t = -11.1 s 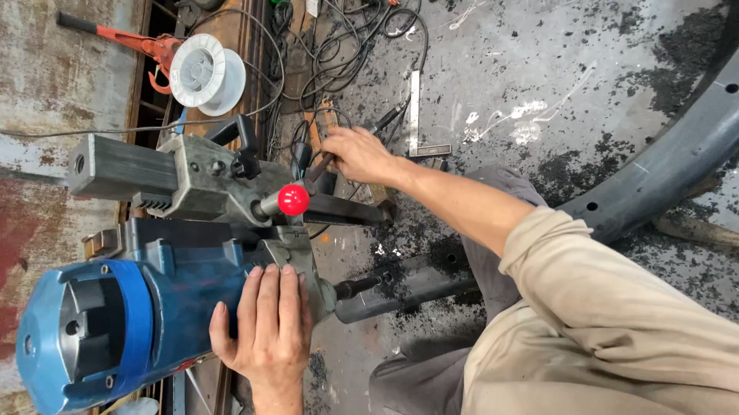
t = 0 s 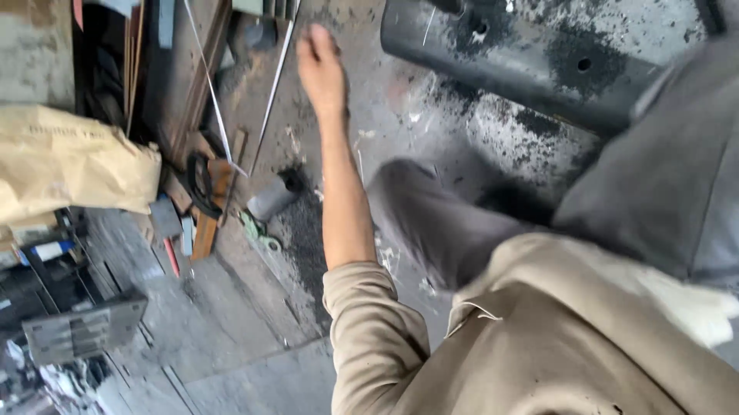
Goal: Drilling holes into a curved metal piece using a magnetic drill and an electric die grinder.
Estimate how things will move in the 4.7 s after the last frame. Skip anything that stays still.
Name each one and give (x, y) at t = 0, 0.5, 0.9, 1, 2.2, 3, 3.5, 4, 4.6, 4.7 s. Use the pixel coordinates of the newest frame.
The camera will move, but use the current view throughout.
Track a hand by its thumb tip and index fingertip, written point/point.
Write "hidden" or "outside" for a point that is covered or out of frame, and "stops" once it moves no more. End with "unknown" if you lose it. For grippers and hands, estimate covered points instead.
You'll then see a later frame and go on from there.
long curved dark gray workpiece: (531, 63) (569, 87) (555, 98) (537, 103) (542, 158) (616, 188) (611, 171) (696, 189) outside outside
left hand: (320, 32)/(326, 35) (392, 12)/(376, 15) (394, 41)/(380, 41) (394, 59)/(377, 56) (432, 108)/(406, 88) (529, 128)/(518, 125) (527, 120)/(516, 117) (613, 153)/(605, 130) (626, 143)/(610, 137) (627, 142)/(611, 136)

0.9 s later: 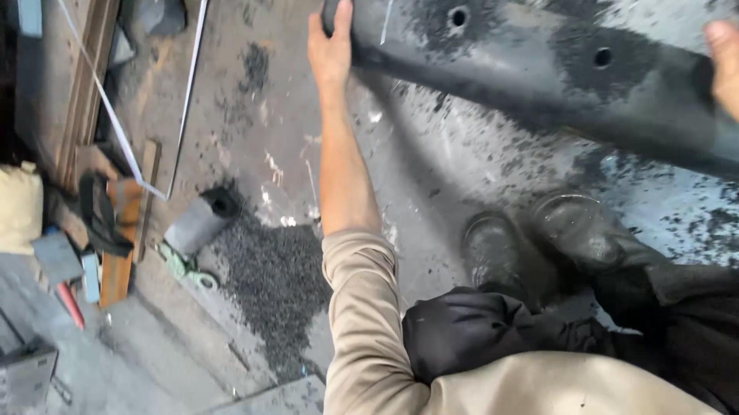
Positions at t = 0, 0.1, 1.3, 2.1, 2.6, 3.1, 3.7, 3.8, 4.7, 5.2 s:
long curved dark gray workpiece: (554, 71) (531, 80) (541, 149) (630, 180) (624, 159) (725, 175) outside outside outside (646, 205)
left hand: (345, 2)/(326, 6) (347, 27)/(324, 27) (404, 88)/(368, 60) (537, 106)/(520, 105) (535, 96)/(517, 94) (655, 133)/(640, 104) (665, 120)/(641, 113) (666, 119)/(642, 112) (662, 127)/(636, 127) (697, 150)/(679, 114)
right hand: (707, 37)/(710, 16) (603, 87)/(619, 53) (557, 218)/(532, 183) outside (668, 289)/(691, 239) outside unknown

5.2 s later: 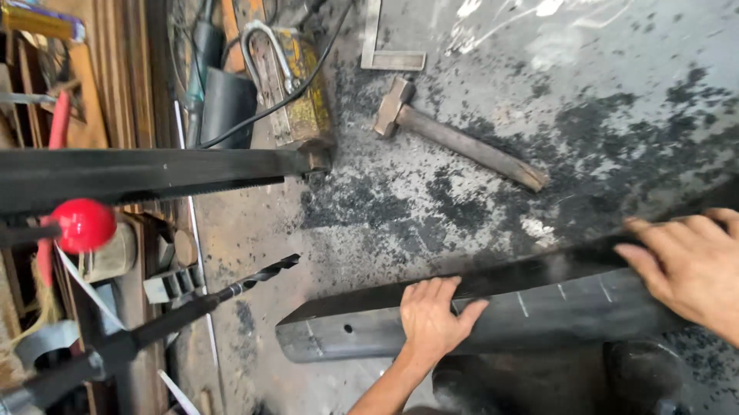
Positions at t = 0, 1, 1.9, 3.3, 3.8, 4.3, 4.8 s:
long curved dark gray workpiece: (554, 302) outside stops
left hand: (482, 300)/(459, 278) outside outside (93, 178)/(204, 221) outside outside (217, 25)/(225, 35)
right hand: (626, 255)/(632, 229) outside outside unknown

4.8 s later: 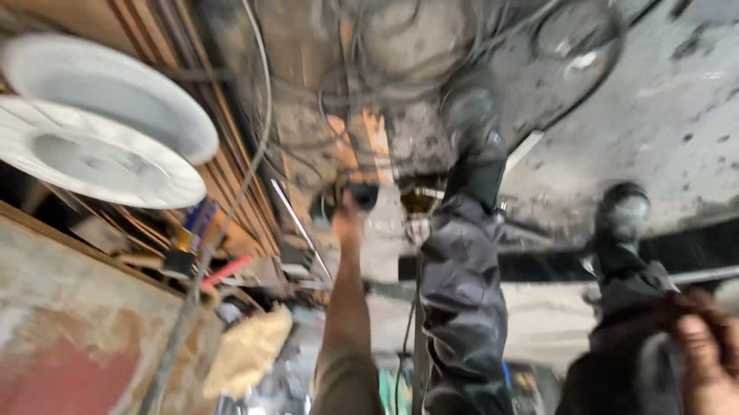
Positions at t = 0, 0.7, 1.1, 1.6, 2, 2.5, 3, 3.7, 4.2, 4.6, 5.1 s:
teal Makita die grinder: (327, 205) (491, 234) outside outside outside outside outside outside outside outside outside
left hand: (353, 204)/(348, 193) outside outside outside outside outside unknown
right hand: (686, 318)/(686, 310) outside/(723, 346) outside outside outside outside outside outside outside outside outside

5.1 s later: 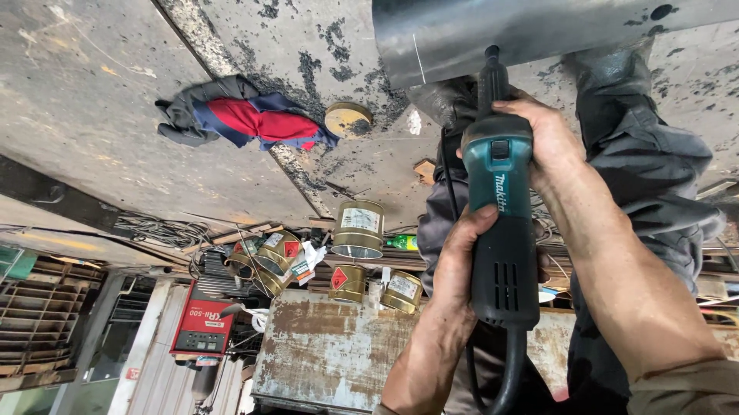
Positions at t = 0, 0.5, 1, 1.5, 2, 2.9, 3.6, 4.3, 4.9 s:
teal Makita die grinder: (500, 190) (504, 196) (506, 191) (500, 192) (499, 188) (506, 185) (570, 232) (701, 192) (708, 186)
left hand: (487, 209)/(507, 203) (495, 218)/(520, 209) (495, 211)/(526, 210) (488, 207)/(514, 204) (488, 204)/(514, 204) (500, 201)/(513, 191) (569, 263)/(572, 238) (730, 216)/(730, 200) (732, 207)/(734, 207)
right hand: (505, 102)/(486, 106) (503, 106)/(490, 106) (505, 102)/(493, 100) (501, 101)/(489, 98) (502, 97)/(492, 103) (510, 95)/(494, 88) (581, 127)/(558, 117) (715, 81)/(678, 74) (715, 70)/(685, 68)

